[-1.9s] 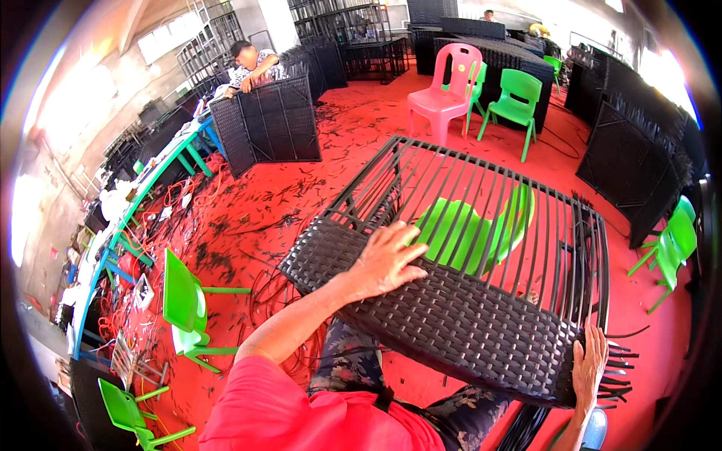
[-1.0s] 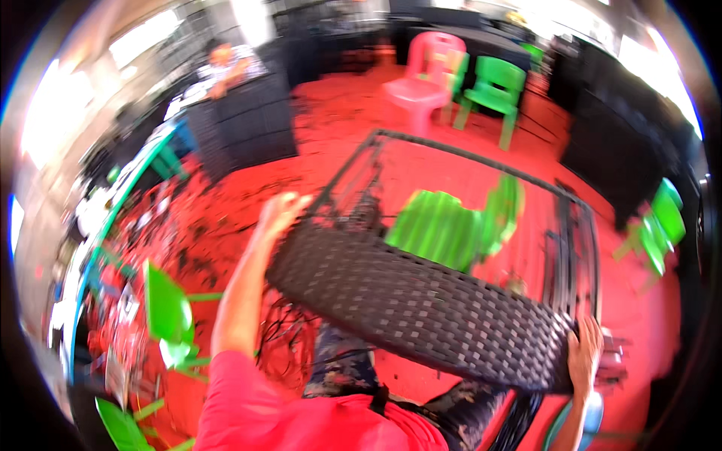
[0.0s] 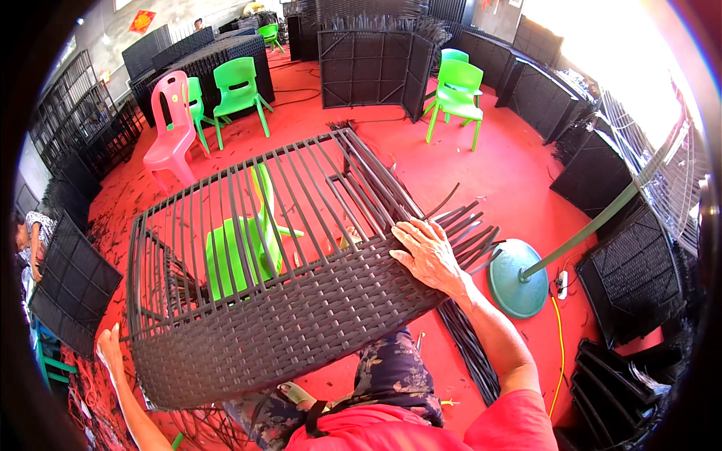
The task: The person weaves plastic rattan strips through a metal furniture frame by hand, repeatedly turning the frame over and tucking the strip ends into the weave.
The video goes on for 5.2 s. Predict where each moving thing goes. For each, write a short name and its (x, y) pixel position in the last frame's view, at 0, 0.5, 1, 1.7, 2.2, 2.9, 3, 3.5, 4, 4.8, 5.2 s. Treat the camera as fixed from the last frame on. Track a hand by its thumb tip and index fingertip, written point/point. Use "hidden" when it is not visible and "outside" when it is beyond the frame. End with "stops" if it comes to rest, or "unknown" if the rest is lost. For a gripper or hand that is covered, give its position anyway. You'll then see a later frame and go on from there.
metal furniture frame with partly woven black rattan: (288, 274) (275, 275) (272, 281) (270, 275) (270, 275) (281, 274) (281, 273) (284, 273) (290, 261) (267, 275) (266, 274)
left hand: (113, 321)/(109, 340) (263, 317)/(247, 284) (324, 315)/(308, 280) (243, 325)/(219, 300) (190, 334)/(180, 317) (160, 340)/(151, 330) (160, 341)/(151, 331) (157, 346)/(149, 335) (145, 338)/(138, 327) (133, 340)/(127, 330) (131, 345)/(124, 336)
right hand: (396, 251)/(398, 226) (390, 245)/(391, 223) (371, 259)/(363, 236) (361, 266)/(350, 248) (363, 265)/(352, 248) (363, 256)/(370, 232) (368, 250)/(380, 222) (389, 241)/(420, 213) (455, 304)/(447, 305) (440, 339)/(441, 334) (424, 339)/(429, 332)

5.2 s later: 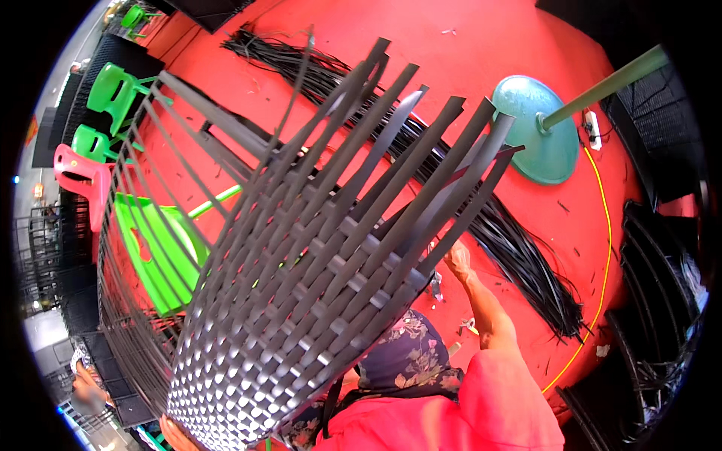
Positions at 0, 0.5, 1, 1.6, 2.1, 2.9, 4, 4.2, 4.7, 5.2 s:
metal furniture frame with partly woven black rattan: (243, 242) (239, 247) (229, 260) (229, 260) (229, 260) (229, 260) (239, 245) (243, 238) (249, 235) (249, 236)
single black plastic rattan strip: hidden (432, 263) hidden hidden hidden (428, 359) (264, 202) (287, 144) (303, 137) (302, 139)
left hand: (168, 421)/(162, 413) (176, 412)/(165, 409) (413, 422)/(416, 400) (438, 415)/(446, 394) (431, 420)/(440, 403) outside (244, 252)/(240, 227) (258, 162)/(256, 148) (275, 147)/(269, 136) (274, 148)/(270, 140)
right hand: (442, 241)/(446, 231) (445, 287)/(443, 285) (422, 306)/(419, 299) (412, 302)/(411, 300) (423, 304)/(422, 304) (488, 316)/(490, 319) (326, 187)/(332, 167) (295, 96)/(307, 90) (323, 100)/(327, 100) (322, 104)/(327, 104)

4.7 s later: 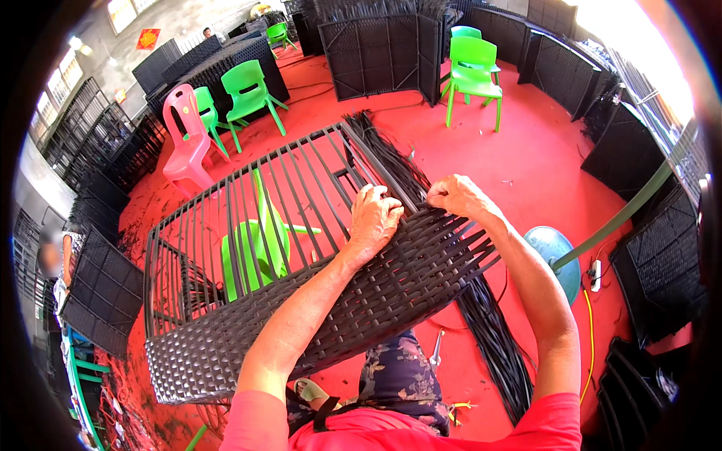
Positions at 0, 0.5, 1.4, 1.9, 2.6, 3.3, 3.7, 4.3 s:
single black plastic rattan strip: (415, 210) (415, 210) (419, 206) (418, 206) (396, 211) (389, 221) (368, 223) (356, 235)
left hand: (400, 207)/(397, 200) (399, 207)/(396, 202) (398, 201)/(404, 194) (398, 199)/(404, 195) (368, 206)/(361, 207) (374, 211)/(372, 211) (353, 222)/(349, 221) (345, 226)/(344, 225)
right hand: (434, 196)/(434, 197) (434, 198)/(434, 199) (431, 197)/(433, 198) (429, 202)/(429, 200) (420, 182)/(418, 179) (399, 200)/(402, 200) (373, 206)/(372, 200) (362, 225)/(372, 222)

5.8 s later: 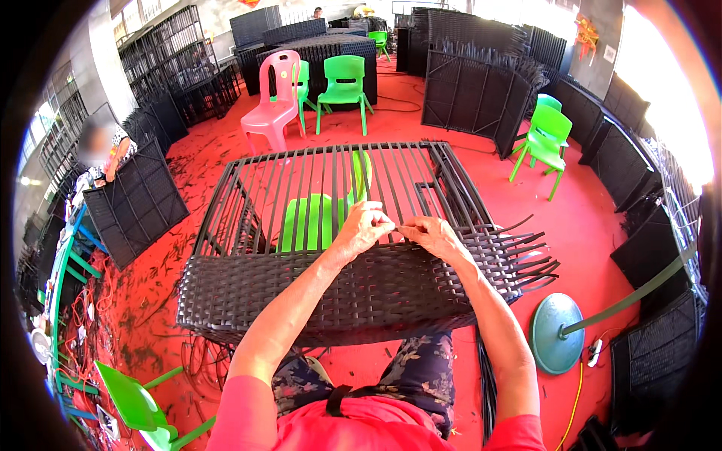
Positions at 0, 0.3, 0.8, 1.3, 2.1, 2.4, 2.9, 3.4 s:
single black plastic rattan strip: (398, 229) (392, 236) (370, 227) (369, 233) (350, 237) (348, 240) (341, 227) (313, 233)
left hand: (387, 227)/(384, 224) (386, 234)/(386, 231) (359, 227)/(359, 225) (359, 230)/(356, 227) (336, 240)/(340, 229) (337, 238)/(337, 232) (334, 230)/(334, 227) (302, 232)/(303, 229)
right hand: (406, 226)/(408, 227) (400, 233)/(408, 231) (380, 227)/(384, 229) (376, 231)/(380, 227) (356, 231)/(361, 234) (356, 231)/(357, 228) (341, 209)/(341, 205) (323, 226)/(324, 222)

